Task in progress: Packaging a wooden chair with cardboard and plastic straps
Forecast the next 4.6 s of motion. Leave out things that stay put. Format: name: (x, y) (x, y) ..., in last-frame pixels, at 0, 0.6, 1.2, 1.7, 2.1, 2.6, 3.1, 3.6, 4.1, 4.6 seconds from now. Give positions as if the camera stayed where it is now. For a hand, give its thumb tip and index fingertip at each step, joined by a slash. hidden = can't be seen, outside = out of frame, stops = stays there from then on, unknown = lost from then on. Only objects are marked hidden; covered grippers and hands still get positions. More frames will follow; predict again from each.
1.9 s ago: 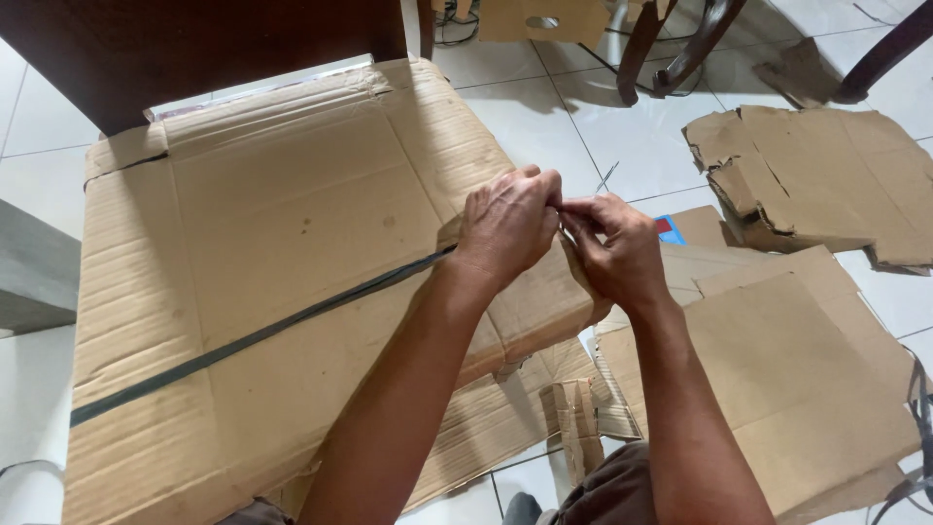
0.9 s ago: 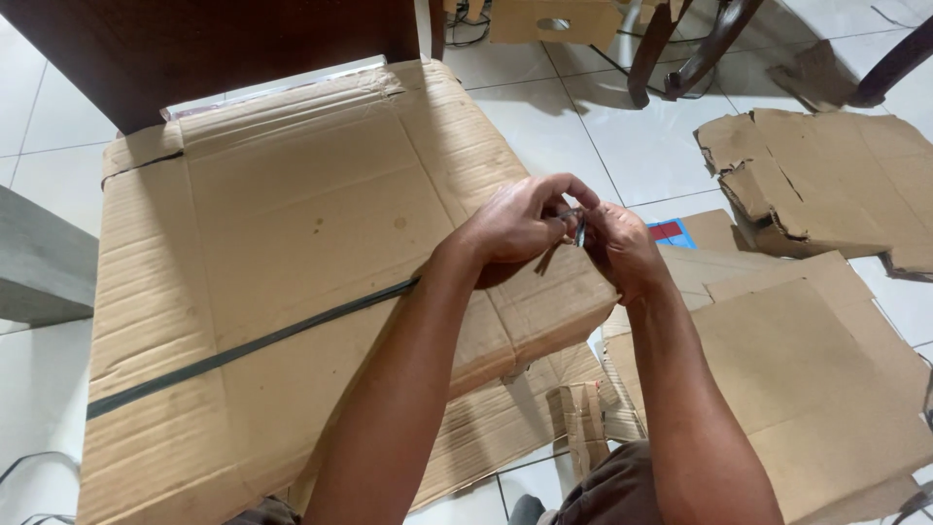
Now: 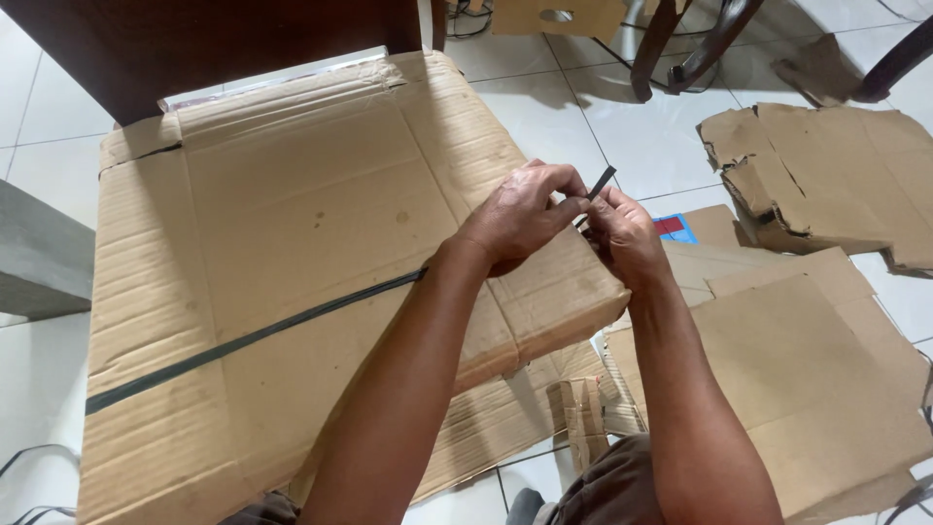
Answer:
left hand: (576, 207)/(572, 209) (561, 196)/(565, 201) (563, 201)/(569, 204) (587, 206)/(591, 207) (563, 205)/(567, 210) (550, 241)/(557, 214) (566, 226)/(567, 219) (560, 217)/(564, 223) stops
right hand: (587, 197)/(585, 200) (570, 212)/(586, 207) (589, 214)/(577, 223) (610, 179)/(605, 185) (593, 184)/(584, 191) (588, 192)/(579, 198) (589, 193)/(582, 197) (610, 200)/(595, 204) (575, 232)/(579, 222) (576, 221)/(576, 214)

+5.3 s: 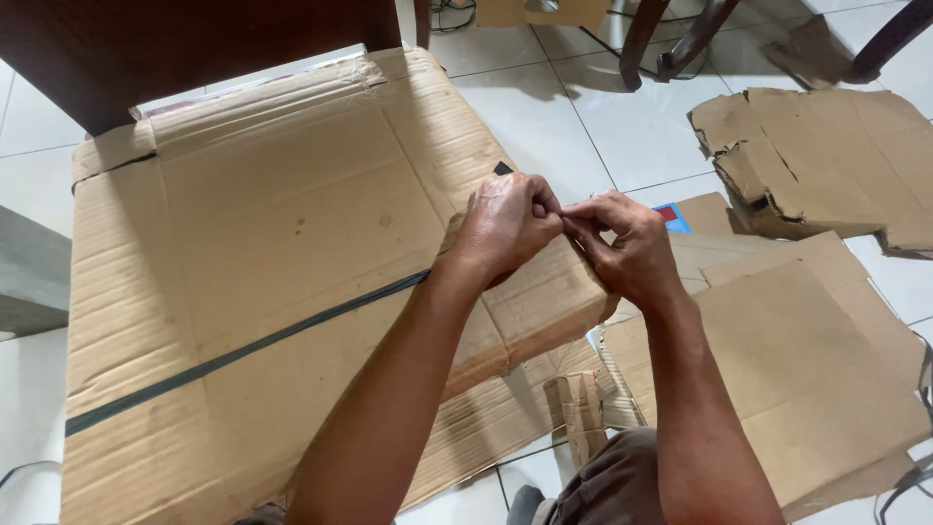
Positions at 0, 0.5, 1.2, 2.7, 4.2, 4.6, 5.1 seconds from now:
black plastic strap: (324, 316) (320, 314) (320, 315) (324, 313) (330, 308) (331, 290) (334, 269)
left hand: (554, 223)/(555, 224) (541, 224)/(552, 222) (545, 216)/(539, 218) (559, 219)/(555, 231) (553, 174)/(555, 169) (530, 284)/(529, 253) (331, 422)/(344, 359)
right hand: (565, 223)/(562, 216) (574, 211)/(566, 220) (567, 218)/(569, 230) (597, 181)/(594, 216) (569, 220)/(556, 218) (571, 226)/(560, 210) (469, 326)/(458, 308)

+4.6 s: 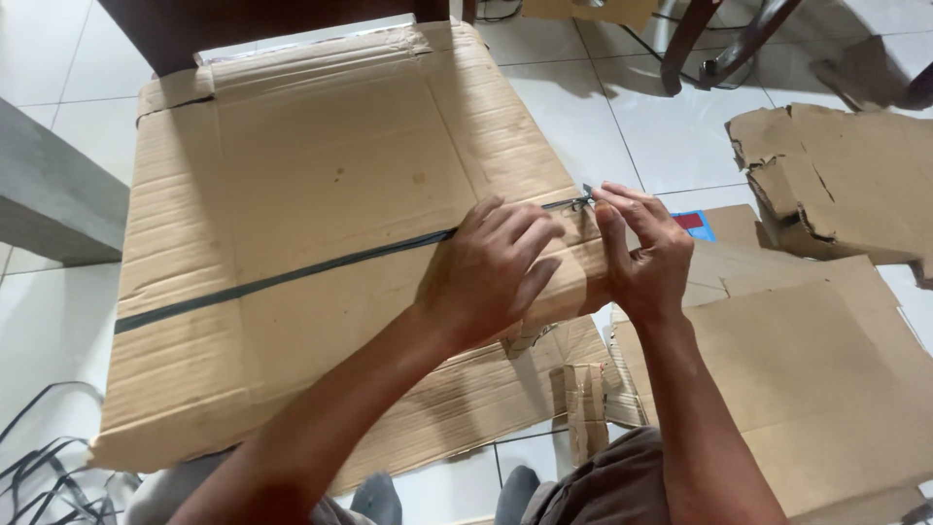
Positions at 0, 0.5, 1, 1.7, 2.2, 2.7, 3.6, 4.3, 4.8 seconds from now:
black plastic strap: (364, 255) (358, 226) stops
black plastic strap: hidden hidden hidden hidden hidden hidden hidden (130, 467) (6, 491)
left hand: (556, 260)/(559, 230) (357, 369)/(377, 308) (335, 345)/(361, 309) (279, 407)/(274, 374) outside outside (141, 492)/(141, 489) (151, 482)/(154, 481) outside
right hand: (602, 208)/(593, 192) (495, 291)/(486, 273) (371, 353)/(362, 347) (288, 399)/(260, 396) outside (264, 512)/(238, 502) (324, 502)/(297, 453) (310, 517)/(290, 453) (296, 510)/(298, 493)

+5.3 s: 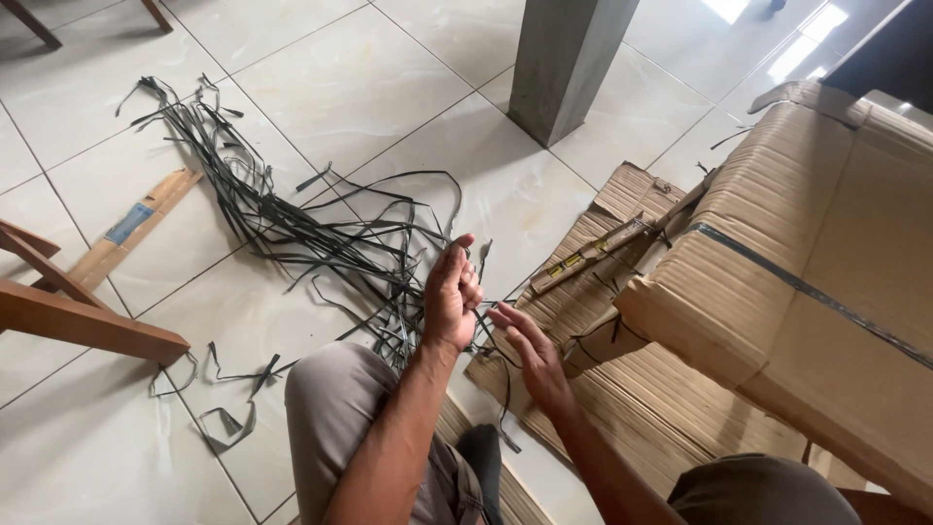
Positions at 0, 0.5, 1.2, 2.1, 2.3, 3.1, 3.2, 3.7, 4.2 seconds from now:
black plastic strap: (481, 318) (532, 286) (507, 335) (643, 427) (644, 464) (658, 403) (654, 419) (517, 453) (545, 271)
left hand: (459, 245)/(468, 235) (555, 317)/(554, 324) (616, 392)/(617, 402) (597, 332)/(616, 340) (642, 392)/(644, 430) (652, 449)/(634, 450) (647, 427)/(632, 424) (579, 304)/(584, 306) (563, 282)/(573, 289)
right hand: (510, 329)/(499, 301) (535, 357)/(534, 344) (555, 386)/(553, 378) (650, 465)/(632, 455) (680, 456)/(677, 435) (669, 412)/(657, 406) (680, 399)/(670, 390) (620, 351)/(623, 357) (635, 361)/(634, 366)

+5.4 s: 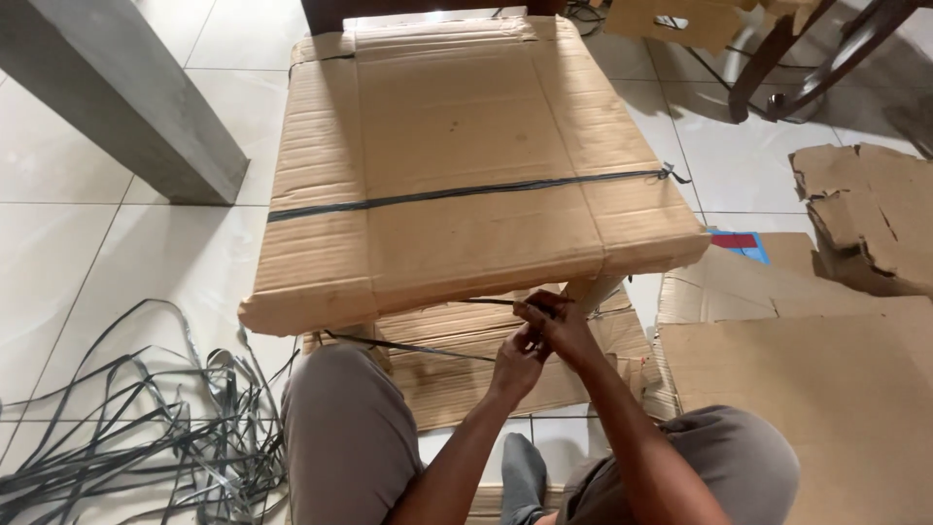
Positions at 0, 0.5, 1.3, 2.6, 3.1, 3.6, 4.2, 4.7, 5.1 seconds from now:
black plastic strap: (445, 353) (602, 308) (583, 304) (467, 347) (424, 372) (250, 264) (662, 75) (432, 149) (473, 140)
left hand: (550, 345)/(549, 326) (524, 294)/(521, 280) (519, 300)/(530, 300) (425, 356)/(438, 351) (342, 373)/(352, 352) (157, 184)/(169, 166) (472, 18)/(487, 2) (581, 83)/(584, 83) (627, 83)/(634, 85)
right hand: (522, 310)/(516, 310) (623, 291)/(624, 291) (624, 232)/(633, 228) (694, 165)/(729, 145) (699, 141)/(707, 133) (662, 98)/(663, 103) (660, 108)/(661, 107) (664, 94)/(662, 95) (684, 87)/(682, 92)

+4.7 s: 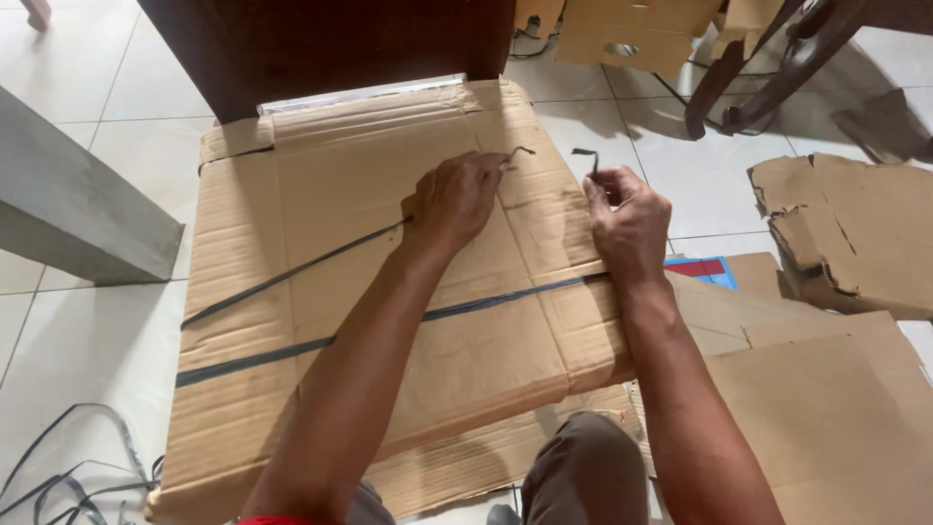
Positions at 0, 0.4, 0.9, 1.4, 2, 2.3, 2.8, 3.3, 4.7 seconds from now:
black plastic strap: (328, 255) (379, 237) (387, 238) (360, 241) (388, 220) (395, 214) (391, 225) stops
left hand: (497, 167)/(503, 162) (548, 166)/(558, 163) (562, 185)/(558, 195) (460, 205)/(465, 203) (232, 231)/(198, 249) (282, 239)/(263, 234) (549, 191)/(550, 187) (561, 178)/(558, 181) (562, 178)/(570, 162)
right hand: (588, 181)/(588, 181) (612, 169)/(610, 173) (573, 195)/(570, 192) (571, 191)/(567, 192) (567, 200)/(567, 197) (580, 181)/(580, 180) (582, 176)/(583, 174) (579, 168)/(590, 168) (581, 169)/(579, 176)

